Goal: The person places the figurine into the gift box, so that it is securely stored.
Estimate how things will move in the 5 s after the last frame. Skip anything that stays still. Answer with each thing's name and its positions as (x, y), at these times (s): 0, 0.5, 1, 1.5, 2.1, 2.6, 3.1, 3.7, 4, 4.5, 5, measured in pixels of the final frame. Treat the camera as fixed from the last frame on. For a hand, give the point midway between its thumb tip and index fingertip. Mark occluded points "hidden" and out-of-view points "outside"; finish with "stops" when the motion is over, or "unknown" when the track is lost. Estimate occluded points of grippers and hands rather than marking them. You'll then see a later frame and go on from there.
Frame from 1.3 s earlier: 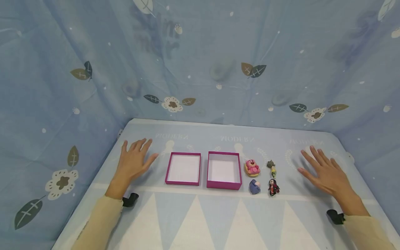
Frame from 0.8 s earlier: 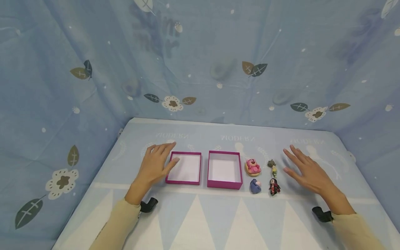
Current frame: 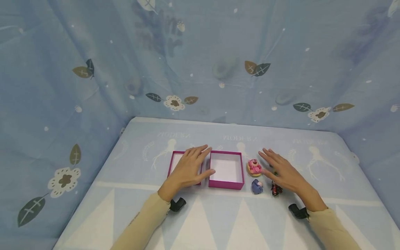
right hand: (259, 163) (253, 164) (252, 166) (251, 167) (250, 168) (250, 168) (250, 164) (251, 163) (250, 162) (251, 163) (244, 163)

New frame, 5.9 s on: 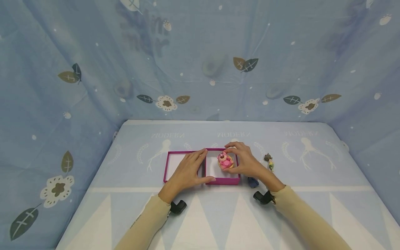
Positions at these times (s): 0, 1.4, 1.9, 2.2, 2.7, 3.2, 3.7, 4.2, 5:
pink bear figurine: (226, 162) (218, 162) (215, 163) stops
right hand: (222, 163) (213, 163) stops

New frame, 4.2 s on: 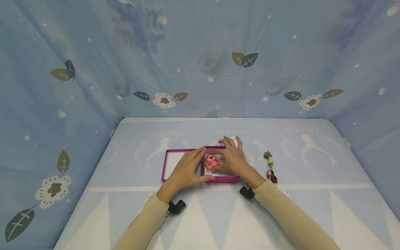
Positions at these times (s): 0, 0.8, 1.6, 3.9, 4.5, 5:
right hand: (210, 162) (210, 163) (239, 165) (248, 181) stops

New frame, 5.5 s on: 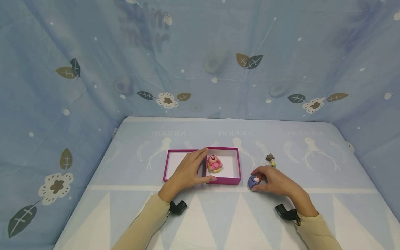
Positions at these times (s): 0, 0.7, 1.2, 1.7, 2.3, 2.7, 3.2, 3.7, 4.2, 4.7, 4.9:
blue round figurine: (254, 182) (255, 176) (254, 169) (244, 161) (232, 160) (225, 164) (222, 169) (219, 170) stops
right hand: (251, 183) (253, 177) (252, 170) (241, 163) (230, 162) (223, 164) (219, 170) (218, 171) stops

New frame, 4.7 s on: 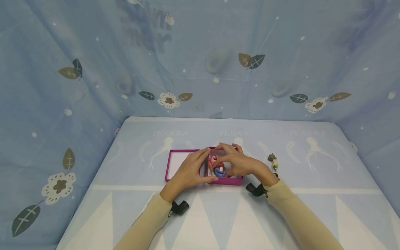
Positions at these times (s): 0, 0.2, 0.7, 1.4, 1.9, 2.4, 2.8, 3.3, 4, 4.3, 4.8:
right hand: (218, 174) (218, 174) (217, 174) (215, 175) (215, 174) (214, 174) (214, 174) (215, 173) (223, 162) (229, 164) (235, 165)

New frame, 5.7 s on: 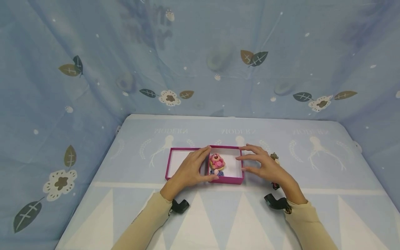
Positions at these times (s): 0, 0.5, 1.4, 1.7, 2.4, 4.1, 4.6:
right hand: (239, 166) (240, 165) (264, 153) (273, 153) (273, 161) (272, 157) (271, 157)

